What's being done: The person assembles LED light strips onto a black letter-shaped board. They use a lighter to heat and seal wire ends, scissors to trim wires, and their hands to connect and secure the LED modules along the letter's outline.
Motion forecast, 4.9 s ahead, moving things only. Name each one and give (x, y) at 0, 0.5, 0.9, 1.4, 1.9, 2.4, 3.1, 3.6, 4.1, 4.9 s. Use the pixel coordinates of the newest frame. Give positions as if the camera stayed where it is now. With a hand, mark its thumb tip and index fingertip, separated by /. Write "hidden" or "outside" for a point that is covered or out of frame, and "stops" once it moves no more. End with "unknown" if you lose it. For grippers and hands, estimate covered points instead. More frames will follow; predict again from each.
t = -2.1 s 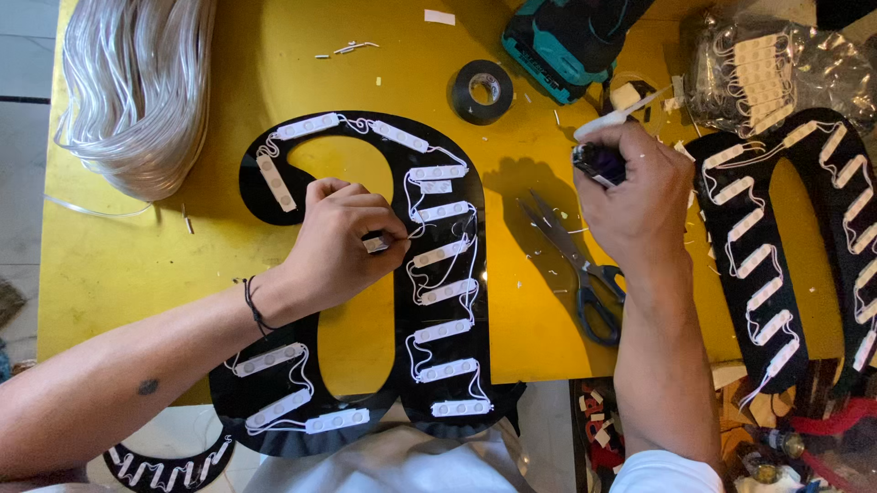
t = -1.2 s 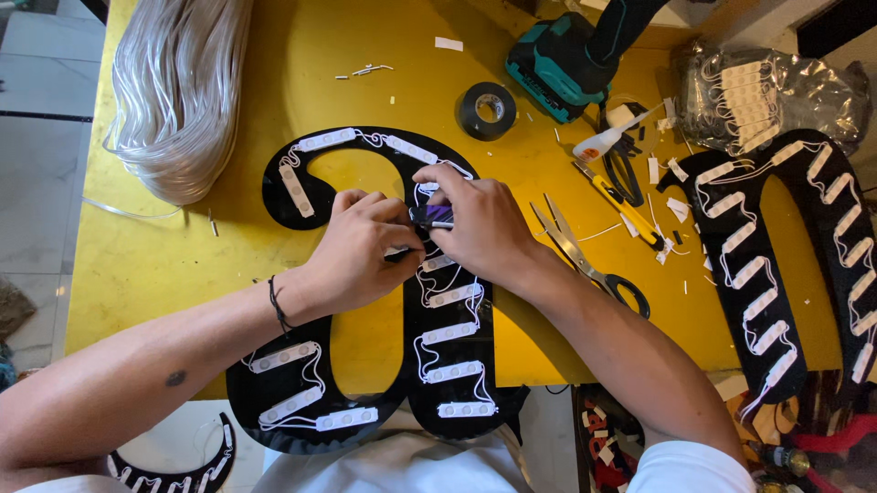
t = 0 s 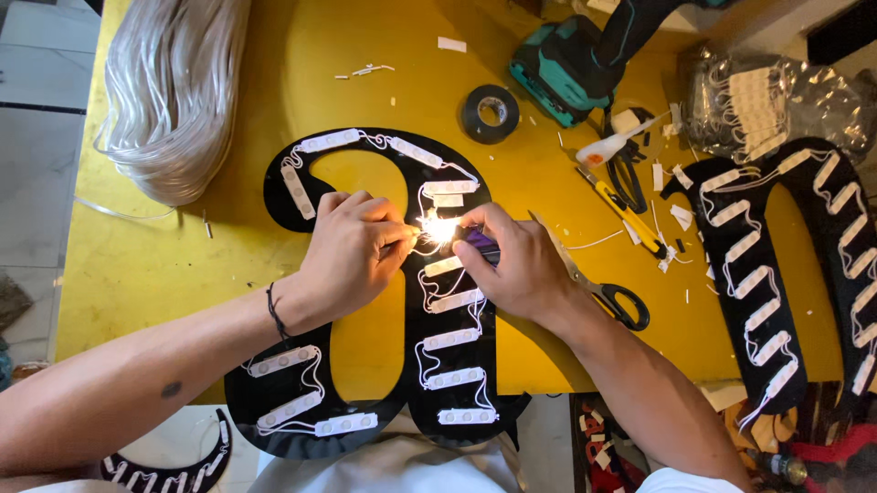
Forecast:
purple lighter: (477, 241) (469, 246) (465, 245) (464, 246) (463, 247) (464, 246) (451, 243) (530, 202) (671, 266) (664, 270)
left hand: (407, 239)/(408, 249) (415, 238)/(416, 248) (417, 237)/(417, 244) (416, 239)/(418, 244) (415, 238)/(410, 252) (416, 238)/(408, 257) (414, 242)/(419, 245) (412, 248)/(419, 250) stops
right hand: (457, 243)/(459, 224) (453, 253)/(453, 233) (451, 253)/(450, 235) (450, 253)/(449, 236) (448, 250)/(448, 235) (447, 253)/(448, 237) (443, 244)/(431, 230) (510, 216)/(517, 199) (655, 270)/(676, 247) (472, 227)/(491, 236)

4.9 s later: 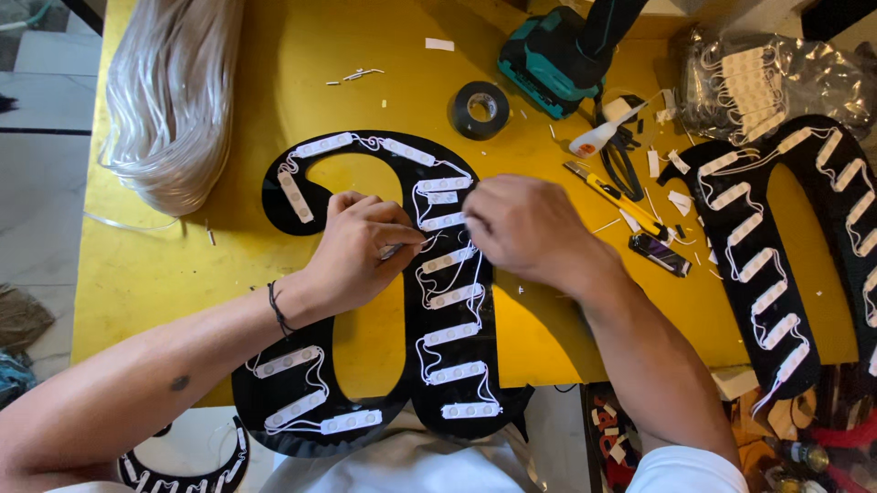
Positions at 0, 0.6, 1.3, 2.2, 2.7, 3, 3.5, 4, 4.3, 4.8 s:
white LED module with wire leads: (391, 251) (394, 250) (434, 224) (409, 254) stops
left hand: (415, 249)/(423, 248) (420, 248)/(418, 247) (440, 238)/(445, 237) (428, 259)/(424, 253) (425, 250)/(425, 243) (431, 251)/(429, 245) (436, 253)/(437, 246) (432, 244)/(435, 243) stops
right hand: (467, 221)/(487, 229) (497, 237)/(487, 221) (501, 259)/(494, 239) (472, 275)/(472, 276) (456, 240)/(460, 239) (453, 245)/(453, 243) stops

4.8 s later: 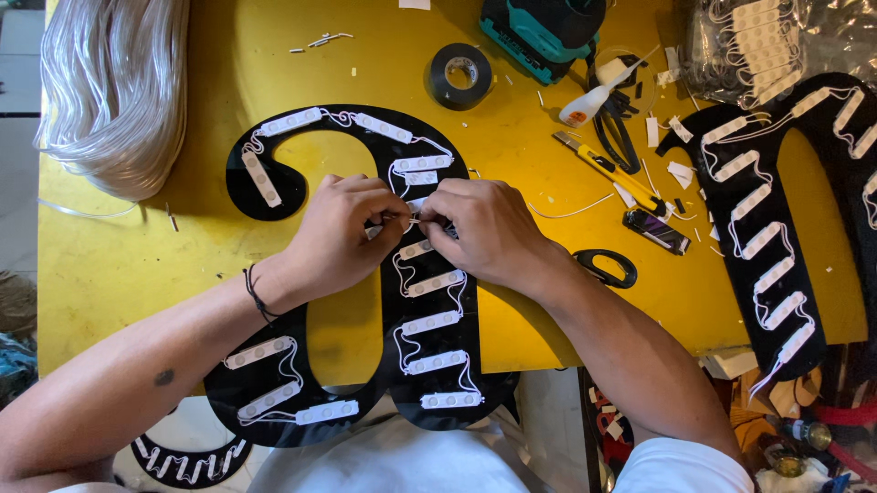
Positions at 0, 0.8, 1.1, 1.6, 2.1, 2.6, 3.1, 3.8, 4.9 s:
black-handled scissors: (596, 266) (596, 266) (586, 307) (595, 345) (576, 327) (570, 326) (534, 365) (437, 341) (432, 312)
left hand: (403, 222)/(407, 225) (392, 240)/(394, 251) (379, 239)/(386, 244) (379, 220)/(386, 229) (385, 199)/(375, 209) (381, 198)/(374, 201) (403, 205)/(384, 213) (408, 238)/(404, 250) (396, 235)/(402, 249)
right hand: (429, 224)/(428, 225) (584, 277)/(584, 239) (590, 313)/(592, 265) (603, 364)/(591, 301) (589, 367)/(593, 311) (589, 363)/(590, 305) (562, 402)/(547, 335) (444, 368)/(410, 319) (440, 351)/(402, 303)

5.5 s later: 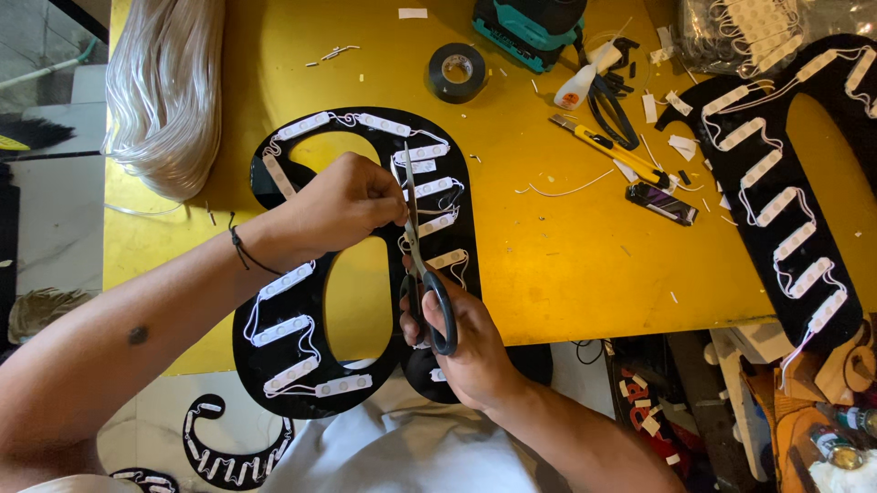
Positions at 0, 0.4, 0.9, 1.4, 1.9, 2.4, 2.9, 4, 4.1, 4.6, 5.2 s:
black-handled scissors: (418, 263) (506, 248) (572, 211) (573, 215) (574, 216) (576, 217) (576, 217) (576, 217) (576, 217) (573, 216) (586, 219)
left hand: (400, 214)/(395, 227) (311, 202)/(289, 219) (75, 371)/(79, 366) (157, 271)/(144, 242) (420, 239)/(419, 231) (392, 234)/(387, 215) (397, 217)/(387, 217) (430, 201)/(433, 188) (447, 193)/(453, 187) (459, 200)/(466, 200) (454, 203)/(464, 200)
right hand: (428, 299)/(402, 268) (514, 313)/(490, 250) (588, 256)/(595, 209) (589, 249)/(592, 212) (579, 262)/(582, 223) (435, 230)/(432, 223) (431, 214)/(441, 222) (437, 203)/(440, 206) (447, 203)/(451, 203) (605, 271)/(603, 230) (615, 259)/(606, 235)

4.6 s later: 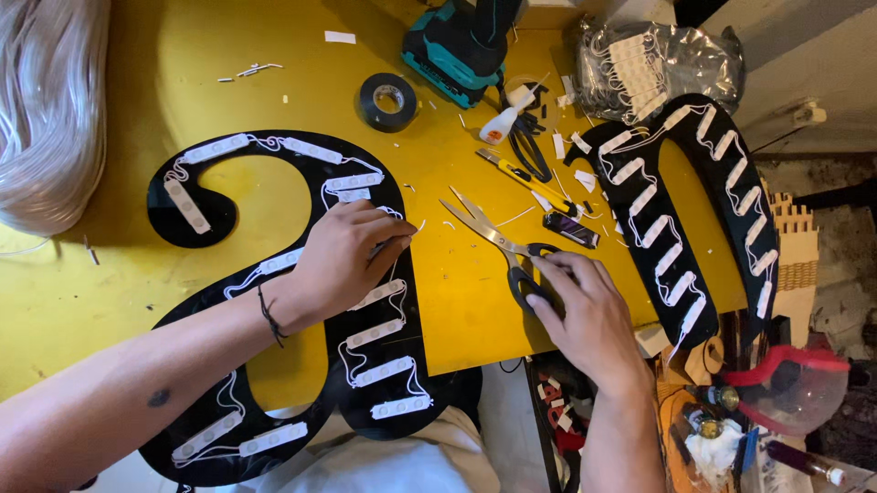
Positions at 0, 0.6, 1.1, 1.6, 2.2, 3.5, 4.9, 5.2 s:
purple lighter: (570, 229) (570, 229) (527, 207) (429, 216) (436, 222) (436, 218) (431, 223) (456, 235)
black-handled scissors: (510, 249) (526, 256) (527, 278) stops
left hand: (405, 236)/(411, 236) (399, 238)/(408, 236) (390, 223)/(394, 221) (389, 228)/(390, 223) (397, 231)/(391, 226) (395, 230)/(398, 232) stops
right hand: (537, 297)/(534, 260) (544, 286)/(535, 264) (517, 220)/(510, 192) (423, 196)/(414, 206) (436, 205)/(413, 207) (433, 217)/(433, 210) (427, 223)/(426, 212) (433, 221)/(429, 197)

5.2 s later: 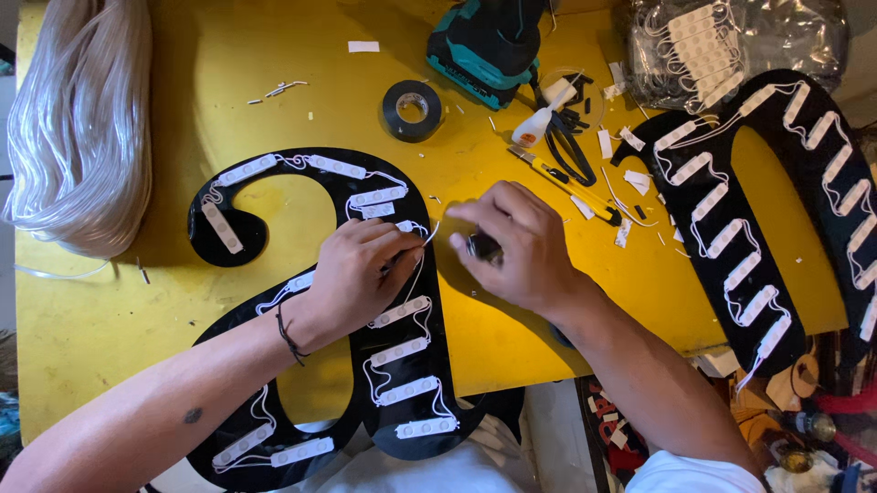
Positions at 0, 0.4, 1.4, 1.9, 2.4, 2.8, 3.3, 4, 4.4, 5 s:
purple lighter: (482, 248) (460, 274) (519, 223) (456, 304) (478, 208) (498, 216) (459, 229) (457, 232) (456, 232) (469, 251)
left hand: (418, 250)/(419, 252) (423, 254)/(422, 256) (401, 255)/(405, 252) (410, 253)/(418, 247) (418, 236)/(426, 238) (421, 246)/(429, 242) stops
right hand: (455, 237)/(450, 211) (442, 240)/(444, 246) (497, 196)/(503, 187) (422, 289)/(429, 285) (466, 209)/(472, 200) (463, 205)/(490, 233) (443, 238)/(457, 221) (444, 241)/(451, 220) (444, 241)/(452, 221) (452, 238)/(448, 223)

